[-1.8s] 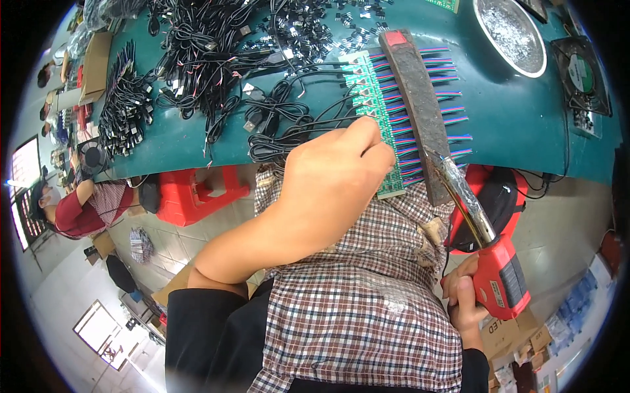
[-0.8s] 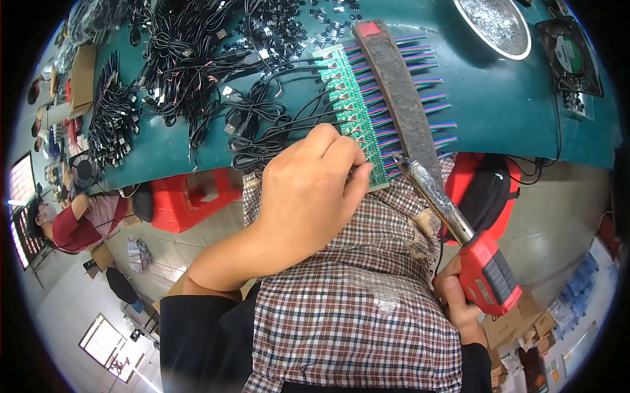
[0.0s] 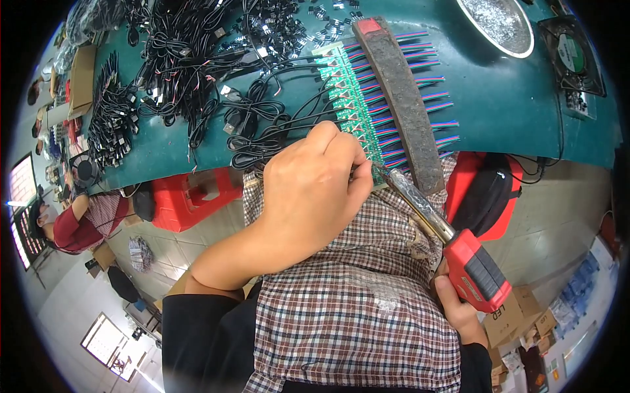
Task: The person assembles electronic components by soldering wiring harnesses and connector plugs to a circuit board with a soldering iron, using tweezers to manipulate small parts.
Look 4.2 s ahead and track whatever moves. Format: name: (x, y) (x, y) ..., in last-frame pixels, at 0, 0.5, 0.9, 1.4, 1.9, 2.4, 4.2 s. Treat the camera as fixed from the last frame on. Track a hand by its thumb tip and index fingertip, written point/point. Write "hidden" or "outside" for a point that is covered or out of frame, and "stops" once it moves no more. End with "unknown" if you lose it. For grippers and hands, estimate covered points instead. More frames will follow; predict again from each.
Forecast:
red soldering gun: (460, 248) (468, 250) (487, 242) (489, 240) (494, 222) (476, 159) (453, 245)
coiled black USB cable: (258, 159) (269, 161) (280, 163) (293, 166) stops
coiled black USB cable: hidden hidden hidden (192, 73) (296, 159) (347, 181) (263, 163)
right hand: (429, 282)/(436, 263) (431, 285)/(437, 269) (451, 272)/(454, 266) (452, 272)/(456, 262) (449, 253)/(456, 242) (394, 207)/(410, 187) (421, 278)/(428, 258)

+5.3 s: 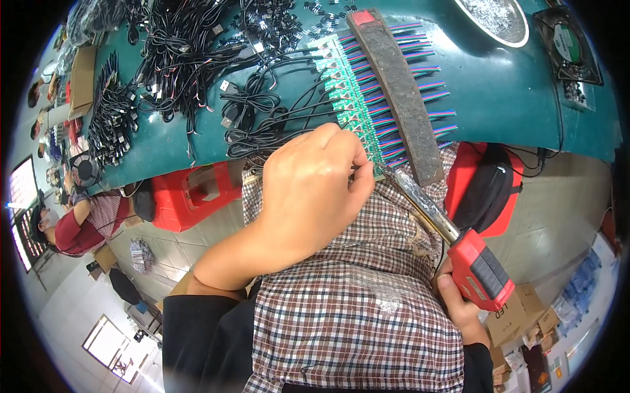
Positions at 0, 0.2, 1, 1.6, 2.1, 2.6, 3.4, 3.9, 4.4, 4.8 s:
red soldering gun: (466, 247) (462, 246) (478, 247) (483, 239) (487, 239) (486, 192) (494, 168) (482, 172) (488, 190) (469, 247)
coiled black USB cable: (258, 163) (258, 163) (265, 165) (313, 167) (313, 167) hidden hidden hidden hidden hidden
coiled black USB cable: hidden hidden hidden (189, 72) (151, 101) (260, 165) (280, 168) (272, 166) (264, 163) (258, 163)
left hand: (358, 163)/(351, 165) (359, 164)/(351, 165) (360, 165)/(354, 168) (203, 67)/(195, 62) (105, 86)/(101, 84) (369, 192)/(364, 189) (378, 204)/(373, 199) (372, 191)/(361, 190) (361, 167)/(354, 166) (359, 162)/(351, 161)
right hand: (430, 284)/(435, 263) (428, 283)/(436, 263) (442, 278)/(445, 265) (451, 267)/(453, 259) (453, 268)/(454, 258) (421, 233)/(442, 204) (396, 209)/(437, 176) (398, 209)/(425, 183) (424, 227)/(438, 202) (433, 277)/(438, 260)

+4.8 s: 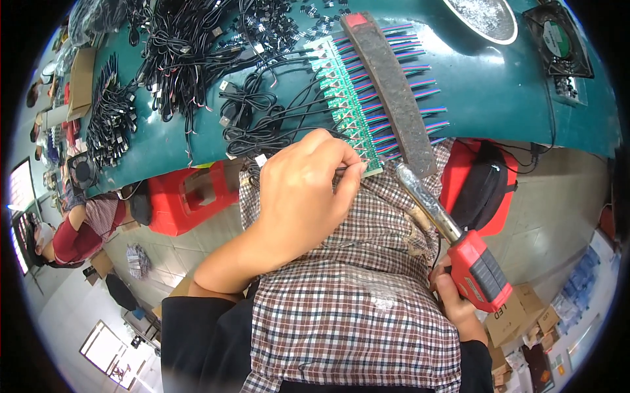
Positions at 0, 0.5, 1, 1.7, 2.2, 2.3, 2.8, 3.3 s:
red soldering gun: (466, 248) (455, 242) (468, 246) (468, 249) (459, 248) (462, 250) (458, 248) (479, 253)
right hand: (430, 278)/(435, 262) (424, 277)/(430, 260) (434, 277)/(437, 259) (434, 284)/(437, 267) (433, 280)/(437, 276) (432, 283)/(437, 272) (427, 284)/(430, 268) (440, 279)/(443, 269)

